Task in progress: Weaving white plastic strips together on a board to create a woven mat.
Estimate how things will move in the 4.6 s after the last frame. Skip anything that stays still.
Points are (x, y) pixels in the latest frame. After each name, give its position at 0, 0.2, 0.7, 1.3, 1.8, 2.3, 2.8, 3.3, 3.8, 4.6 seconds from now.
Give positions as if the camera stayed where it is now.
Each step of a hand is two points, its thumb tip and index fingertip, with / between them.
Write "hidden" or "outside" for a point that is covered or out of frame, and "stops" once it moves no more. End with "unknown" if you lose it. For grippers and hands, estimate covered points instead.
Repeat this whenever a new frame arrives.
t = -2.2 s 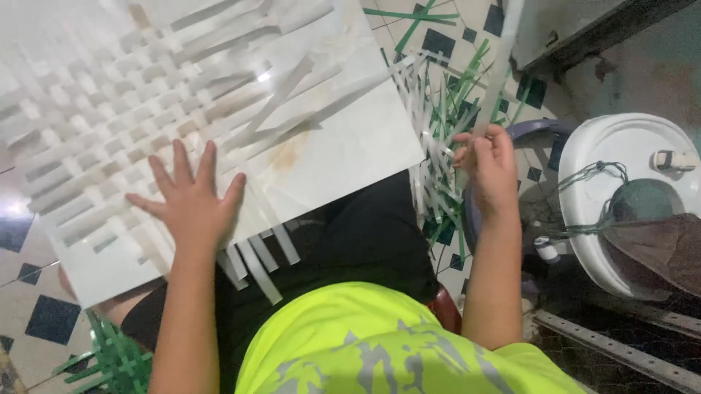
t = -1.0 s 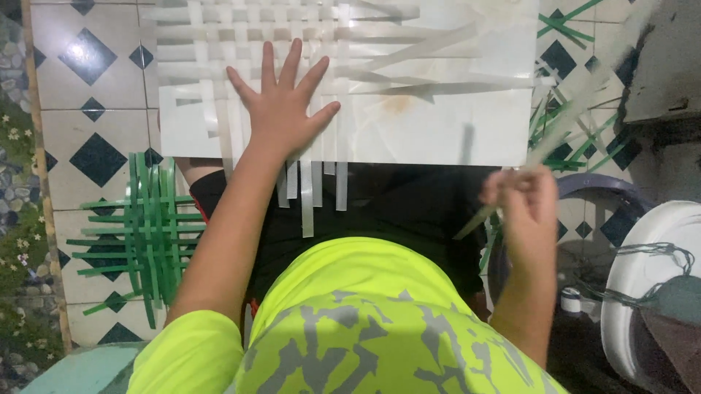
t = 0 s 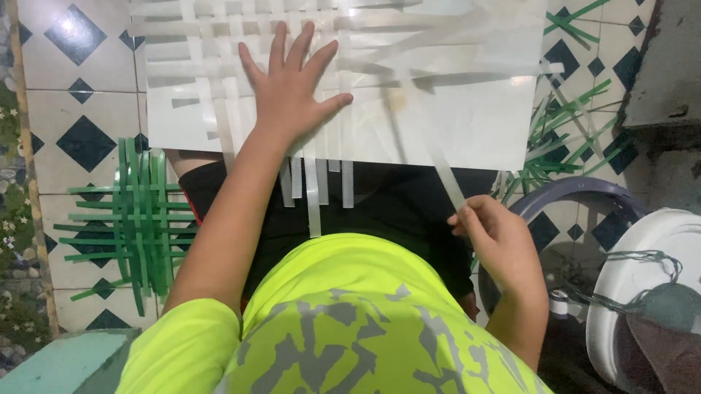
long white plastic strip: (425, 131) (412, 135) (384, 129) (421, 134) (402, 109) (399, 136) (401, 144) (396, 128) (387, 121) (398, 146)
left hand: (352, 94)/(335, 45) (352, 94)/(335, 44) (352, 94)/(335, 43) (352, 95)/(334, 45) (353, 95)/(335, 44) (353, 91)/(338, 40) (353, 86)/(359, 62) (350, 84)/(359, 64) (347, 74)/(348, 51) (349, 42)/(354, 43)
right hand: (465, 211)/(455, 215) (464, 215)/(450, 209) (405, 181)/(399, 168) (455, 190)/(445, 184) (399, 106)/(403, 90) (384, 76)/(375, 82) (388, 85)/(384, 90) (393, 88)/(409, 73) (375, 90)/(372, 92) (385, 86)/(388, 70)

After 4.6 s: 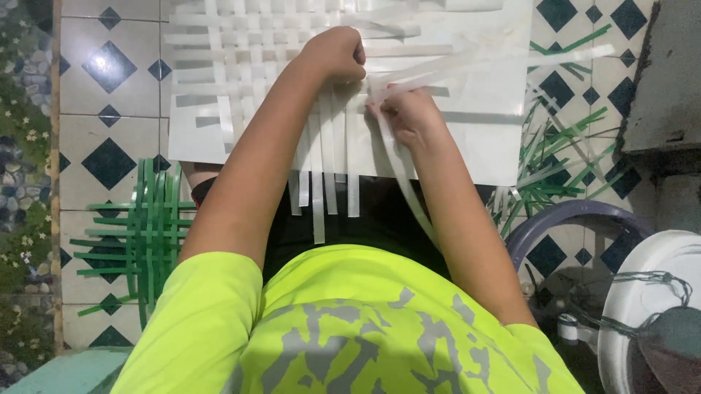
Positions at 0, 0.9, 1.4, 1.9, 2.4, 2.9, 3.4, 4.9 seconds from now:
long white plastic strip: (396, 162) (401, 162) (393, 145) (395, 147) (392, 142) (393, 138) (396, 131) (382, 126)
left hand: (351, 69)/(356, 71) (366, 72)/(369, 65) (353, 54)/(370, 60) (354, 54)/(375, 62) (362, 54)/(369, 55) (361, 59)/(372, 54) (364, 46)/(372, 46) unknown
right hand: (383, 106)/(386, 93) (387, 118)/(384, 114) (377, 106)/(379, 95) (377, 97)/(383, 87) (375, 103)/(369, 101) (368, 95)/(373, 92) (408, 169)/(397, 176) (393, 164)/(377, 160)

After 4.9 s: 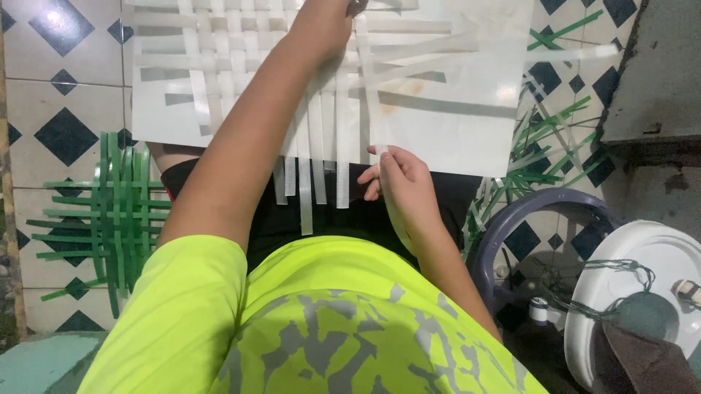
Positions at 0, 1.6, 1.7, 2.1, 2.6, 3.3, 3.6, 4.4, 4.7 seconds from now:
long white plastic strip: (375, 115) (385, 126) (383, 125) (380, 127) (395, 135) (392, 114) (396, 108) stops
right hand: (385, 157)/(368, 151) (393, 138)/(382, 129) (390, 137)/(376, 132) (389, 142)/(381, 132) (402, 37)/(392, 28) (376, 0)/outside outside/(386, 1) outside outside

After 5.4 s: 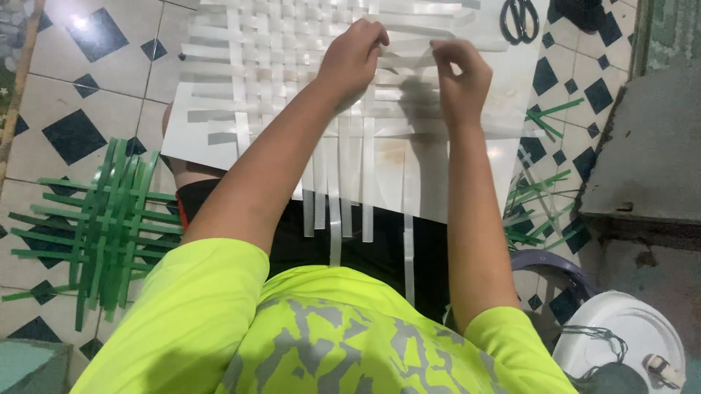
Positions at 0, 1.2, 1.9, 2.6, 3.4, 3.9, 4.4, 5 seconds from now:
long white plastic strip: (410, 159) (386, 132) (377, 132) (379, 128) (377, 128) (368, 114) (366, 104) (367, 107)
left hand: (368, 48)/(382, 51) (377, 64)/(383, 67) (384, 56)/(384, 67) (367, 62)/(382, 65) (287, 11)/outside (243, 42)/(247, 10) (242, 33)/(249, 4) (243, 32)/(250, 5)
right hand: (437, 53)/(431, 50) (404, 149)/(405, 135) (369, 200)/(379, 176) (368, 201)/(381, 176) (386, 114)/(381, 90) (375, 74)/(375, 53) (371, 71)/(370, 47) (365, 75)/(373, 23)

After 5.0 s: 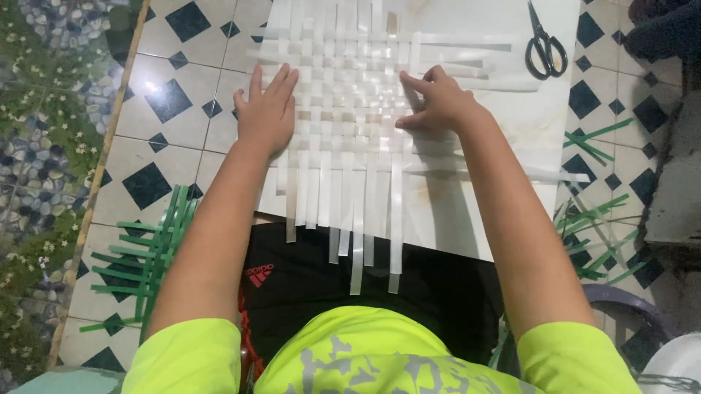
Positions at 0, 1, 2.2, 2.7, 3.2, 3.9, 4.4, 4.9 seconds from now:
long white plastic strip: (400, 151) (403, 165) (400, 155) (404, 159) stops
left hand: (288, 96)/(295, 73) (295, 100)/(305, 77) (293, 98)/(304, 76) (293, 98)/(304, 76) (292, 98)/(303, 77) (401, 90)/(416, 88) (420, 101)/(414, 108) (423, 74)/(421, 87)
right hand: (397, 124)/(402, 77) (425, 125)/(419, 137) (422, 96)/(432, 77) (429, 67)/(431, 66) (422, 79)/(422, 64) (438, 102)/(433, 103) (428, 112)/(427, 109) (443, 96)/(439, 94)

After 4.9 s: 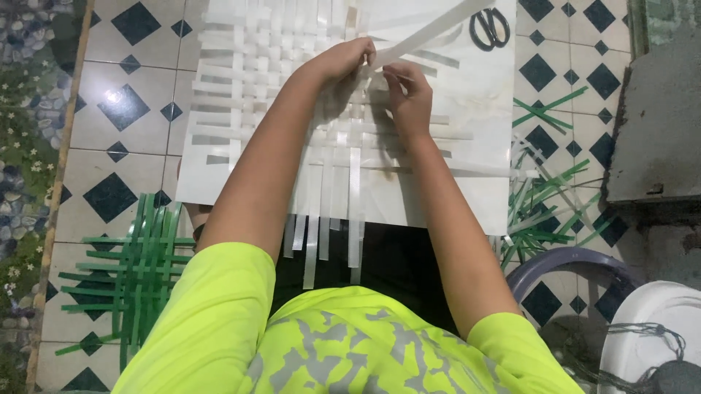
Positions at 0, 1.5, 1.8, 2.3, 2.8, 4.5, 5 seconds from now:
long white plastic strip: (358, 142) (364, 136) (367, 137) (367, 139) (369, 142) (371, 135) (372, 136)
left hand: (367, 52)/(367, 65) (367, 51)/(368, 50) (361, 57)/(361, 57) (377, 56)/(372, 45) (368, 52)/(375, 47) unknown
right hand: (390, 73)/(386, 71) (381, 58)/(390, 48) (388, 54)/(386, 33) (395, 60)/(401, 49) (398, 63)/(405, 58) (385, 59)/(396, 65) (384, 63)/(387, 59)

